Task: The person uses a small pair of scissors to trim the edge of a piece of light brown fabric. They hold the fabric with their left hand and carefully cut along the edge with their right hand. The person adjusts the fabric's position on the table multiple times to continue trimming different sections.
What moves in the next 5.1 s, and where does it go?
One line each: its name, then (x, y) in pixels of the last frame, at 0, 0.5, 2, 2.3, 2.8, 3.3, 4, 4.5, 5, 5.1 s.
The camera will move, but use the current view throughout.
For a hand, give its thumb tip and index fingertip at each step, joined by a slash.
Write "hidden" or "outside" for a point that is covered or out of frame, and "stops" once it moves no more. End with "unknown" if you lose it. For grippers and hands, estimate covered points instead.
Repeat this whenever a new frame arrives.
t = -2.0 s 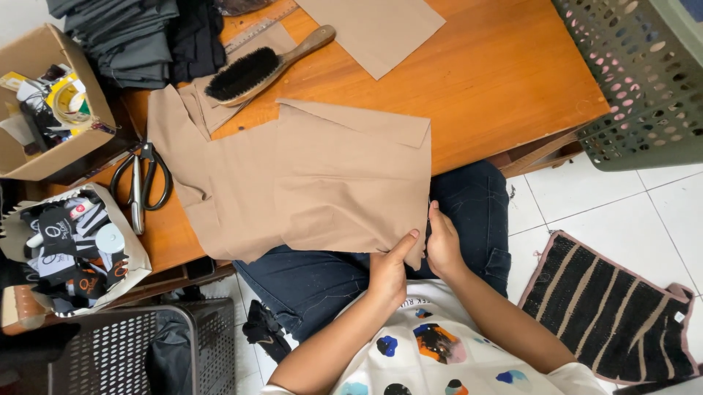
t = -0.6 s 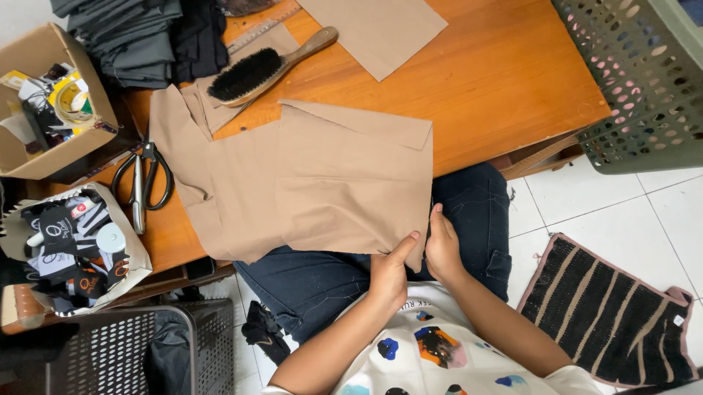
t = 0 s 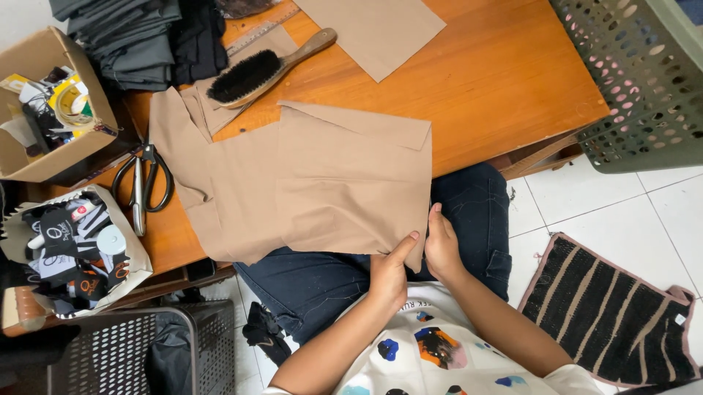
small black thread scissors: (428, 217) (429, 217) (429, 217) (429, 217) (428, 216) (430, 217) (429, 217) (446, 232) (573, 168) (574, 193)
left hand: (421, 229)/(400, 218) (421, 230)/(399, 219) (421, 233)/(402, 221) (421, 234)/(403, 222) (420, 233)/(403, 222) (422, 233)/(403, 222) (421, 232)/(404, 222) (405, 249)/(401, 241) (380, 261)/(382, 251) (382, 261)/(385, 252)
right hand: (440, 201)/(409, 209) (442, 199)/(408, 208) (443, 199)/(408, 210) (445, 201)/(412, 211) (444, 201)/(409, 209) (445, 201)/(411, 210) (447, 208)/(417, 221) (432, 228)/(429, 230) (553, 181)/(572, 167) (561, 191)/(560, 185)

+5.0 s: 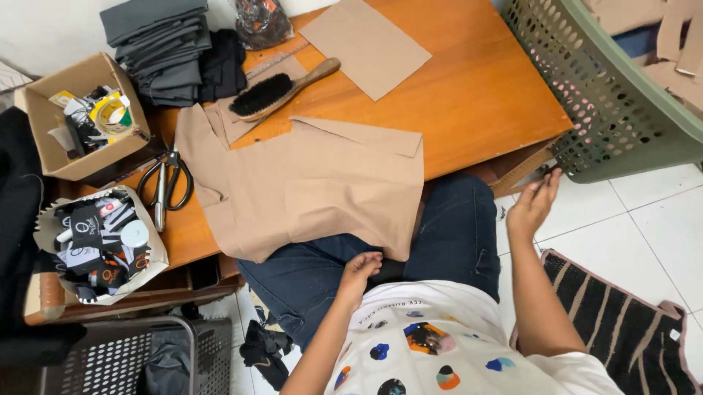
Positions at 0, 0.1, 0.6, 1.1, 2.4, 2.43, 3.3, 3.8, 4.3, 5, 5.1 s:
light brown fabric piece: (355, 188) (355, 188) (356, 191) (346, 175) (316, 189) (316, 190) (314, 176) (322, 179) (324, 178) stops
small black thread scissors: (547, 176) (550, 197) (435, 264) (426, 225) (406, 224) (405, 226) (412, 229) (410, 236) (420, 216) (403, 215) (402, 213)
left hand: (380, 263)/(381, 254) (381, 263)/(384, 255) (410, 224)/(410, 220) (376, 184)/(373, 142) (311, 125)/(304, 132) (313, 126)/(305, 131) (373, 282)/(382, 265) (374, 232)/(366, 223) (371, 215)/(375, 217) (385, 206)/(379, 202) (384, 203)/(378, 200)
right hand: (531, 187)/(547, 175) (538, 196)/(537, 191) (427, 265)/(430, 258) (409, 227)/(413, 228) (385, 236)/(407, 238) (384, 237)/(405, 239) (387, 238)/(408, 242) (389, 246)/(407, 248) (412, 216)/(411, 233) (407, 208)/(389, 221) (407, 207)/(388, 222)

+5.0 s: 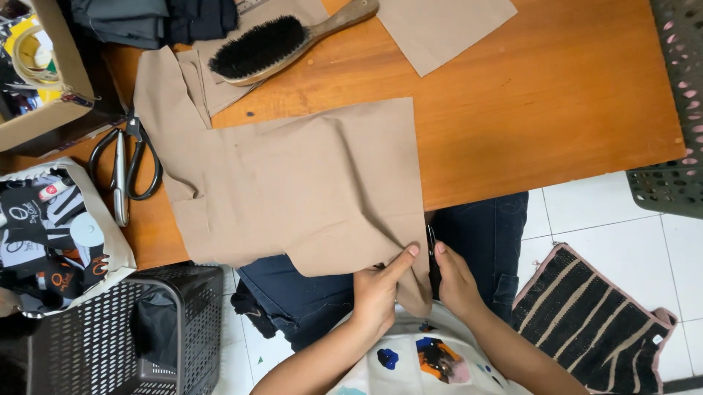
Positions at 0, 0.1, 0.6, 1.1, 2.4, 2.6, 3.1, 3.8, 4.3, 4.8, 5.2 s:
right hand: (440, 242)/(412, 248) (440, 242)/(411, 250) (438, 242)/(414, 258) (437, 246)/(412, 261) (436, 245)/(422, 271) (436, 247)/(423, 273) (436, 247)/(417, 268) (433, 246)/(421, 272) (436, 245)/(410, 255) (435, 243)/(405, 251) (433, 243)/(403, 247)

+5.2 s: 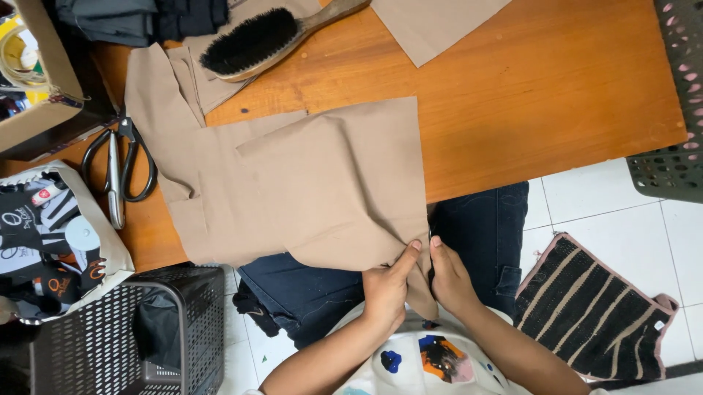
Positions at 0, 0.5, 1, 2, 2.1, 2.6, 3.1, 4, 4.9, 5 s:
right hand: (434, 237)/(404, 242) (438, 239)/(420, 261) (434, 237)/(404, 249) (439, 225)/(409, 242) (438, 225)/(408, 240) (438, 222)/(402, 233) (437, 223)/(401, 229) (438, 222)/(404, 233) (437, 223)/(408, 242) (437, 223)/(412, 249)

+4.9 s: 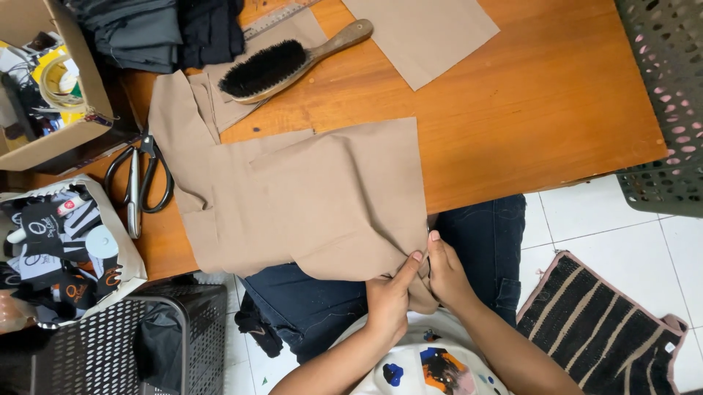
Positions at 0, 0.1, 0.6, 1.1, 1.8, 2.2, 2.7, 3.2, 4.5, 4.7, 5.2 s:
right hand: (434, 231)/(407, 250) (434, 231)/(411, 257) (438, 232)/(408, 242) (436, 227)/(406, 245) (437, 229)/(407, 239) (436, 227)/(408, 241) (435, 227)/(406, 246) (436, 230)/(414, 237) (434, 226)/(415, 250) (433, 228)/(402, 233) (434, 228)/(410, 236)

